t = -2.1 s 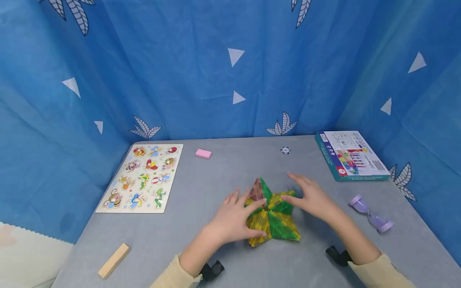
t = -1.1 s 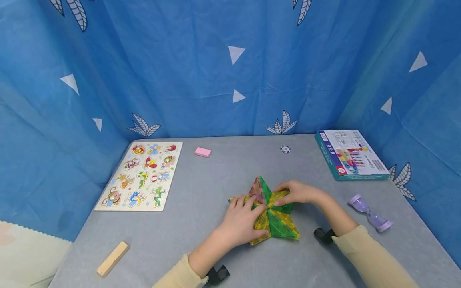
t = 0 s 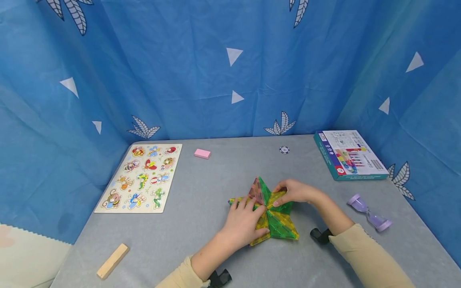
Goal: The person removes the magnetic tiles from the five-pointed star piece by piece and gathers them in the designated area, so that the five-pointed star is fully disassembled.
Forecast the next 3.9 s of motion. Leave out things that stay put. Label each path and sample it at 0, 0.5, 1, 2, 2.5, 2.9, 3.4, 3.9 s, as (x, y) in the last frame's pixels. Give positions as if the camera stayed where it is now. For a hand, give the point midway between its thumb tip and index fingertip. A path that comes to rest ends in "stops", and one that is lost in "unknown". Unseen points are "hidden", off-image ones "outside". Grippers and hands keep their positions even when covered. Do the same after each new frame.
yellow magnetic triangle tile: (278, 195) (277, 195) (278, 194) (282, 193) (285, 182) (285, 176) (279, 176) (268, 179)
green magnetic triangle tile: (283, 207) (283, 207) (284, 206) (285, 204) (284, 194) (285, 191) (277, 193) (266, 193)
right hand: (273, 201) (273, 198) (278, 195) (285, 190) (290, 178) (292, 172) (288, 173) (277, 177)

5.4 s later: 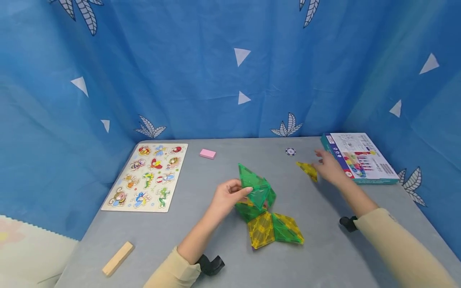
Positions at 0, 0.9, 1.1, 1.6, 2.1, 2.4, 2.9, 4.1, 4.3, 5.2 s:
green magnetic triangle tile: (250, 178) (247, 172) (245, 169) (222, 169) (213, 191) stops
small green magnetic triangle tile: (259, 197) (267, 173) (268, 168) (276, 156) (277, 168) stops
green magnetic triangle tile: (284, 231) (284, 231) (284, 231) (284, 231) (284, 231) (284, 231) (284, 231) (282, 232) (281, 231) (281, 222)
left hand: (249, 193) (247, 175) (242, 173) (217, 168) (209, 186) (210, 184) (263, 217) (273, 223) (273, 224) (275, 218)
right hand: (309, 159) (273, 180) (276, 172) (283, 156) (282, 164) (287, 164) (281, 208) (282, 227) (282, 228) (291, 217)

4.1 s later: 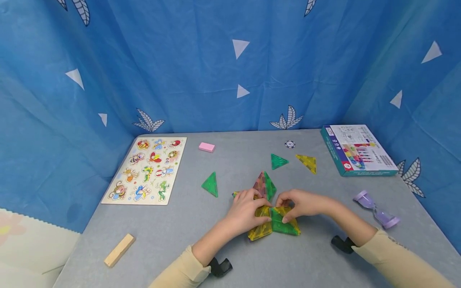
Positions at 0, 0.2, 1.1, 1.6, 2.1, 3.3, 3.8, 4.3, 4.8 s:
yellow magnetic triangle tile: (290, 217) (290, 218) (292, 218) (284, 206) (321, 184) (326, 192) stops
green magnetic triangle tile: (281, 224) (280, 224) (280, 214) (271, 205) (251, 184) (264, 196) (265, 208) (227, 188) (195, 205)
small yellow magnetic triangle tile: hidden hidden hidden hidden (261, 184) (273, 190) (276, 192) (263, 163) (247, 159)
left hand: (272, 216) (272, 216) (275, 211) (268, 207) (250, 186) (263, 200) (267, 210) (224, 191) (194, 200)
right hand: (281, 219) (281, 220) (290, 210) (288, 196) (323, 174) (291, 191) (278, 197) (267, 165) (251, 155)

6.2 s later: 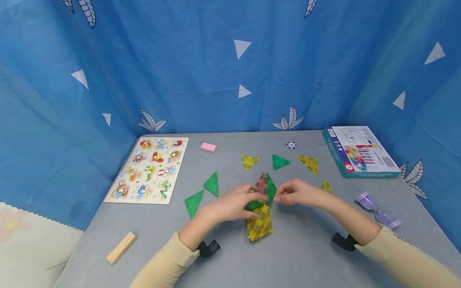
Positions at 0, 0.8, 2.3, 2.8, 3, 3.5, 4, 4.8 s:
yellow magnetic triangle tile: (262, 226) (265, 225) (273, 223) (291, 200) (295, 179) (293, 184) stops
yellow magnetic triangle tile: (252, 225) (252, 225) (255, 224) (257, 222) (258, 222) (258, 222) (262, 216) (260, 191)
purple magnetic triangle tile: hidden hidden (266, 219) (266, 219) (266, 219) (266, 219) (267, 213) (277, 197)
left hand: (263, 211) (263, 214) (255, 217) (254, 218) (254, 218) (254, 218) (257, 213) (252, 188)
right hand: (275, 200) (270, 223) (278, 222) (298, 198) (301, 179) (299, 178) (281, 208) (277, 203)

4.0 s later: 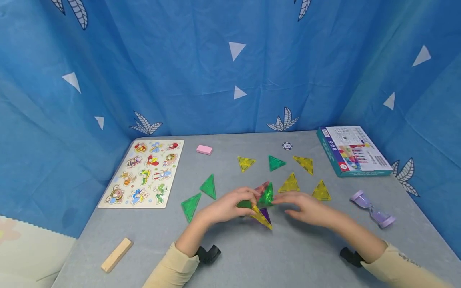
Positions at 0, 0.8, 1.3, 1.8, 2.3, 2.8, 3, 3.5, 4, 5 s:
yellow magnetic triangle tile: (261, 218) (259, 192) (229, 171) (227, 179) stops
purple magnetic triangle tile: (265, 214) (275, 197) (286, 156) (271, 147) stops
green magnetic triangle tile: (267, 196) (267, 196) (267, 196) (267, 196) (267, 196) (267, 196) (267, 196) (267, 196) (266, 201) (275, 190)
left hand: (255, 214) (250, 190) (226, 166) (229, 172) (228, 175) (229, 175) (229, 176) (236, 178) (260, 202) (258, 200)
right hand: (279, 209) (275, 204) (289, 161) (276, 147) (273, 146) (278, 142) (280, 142) (280, 153) (265, 199) (280, 189)

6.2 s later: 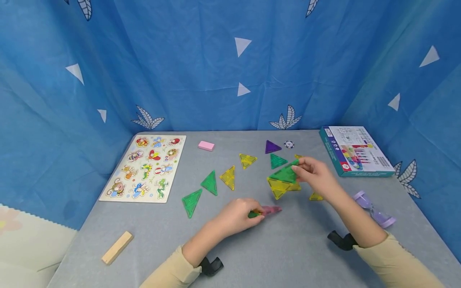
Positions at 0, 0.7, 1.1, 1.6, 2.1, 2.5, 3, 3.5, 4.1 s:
green magnetic triangle tile: (286, 174) (269, 174) (271, 165) (262, 181) stops
small yellow magnetic triangle tile: (278, 188) (261, 188) (245, 176) (228, 154) stops
pink magnetic triangle tile: (271, 210) (269, 212) (269, 212) (269, 212) (269, 212) (269, 212) (269, 212) (266, 217) (308, 201)
left hand: (265, 218) (256, 188) (240, 172) (224, 150) (221, 147) (236, 160) (259, 221) (255, 221) (255, 219)
right hand: (294, 168) (280, 169) (281, 161) (267, 175) (269, 173) (275, 178) (268, 218) (264, 222) (303, 202)

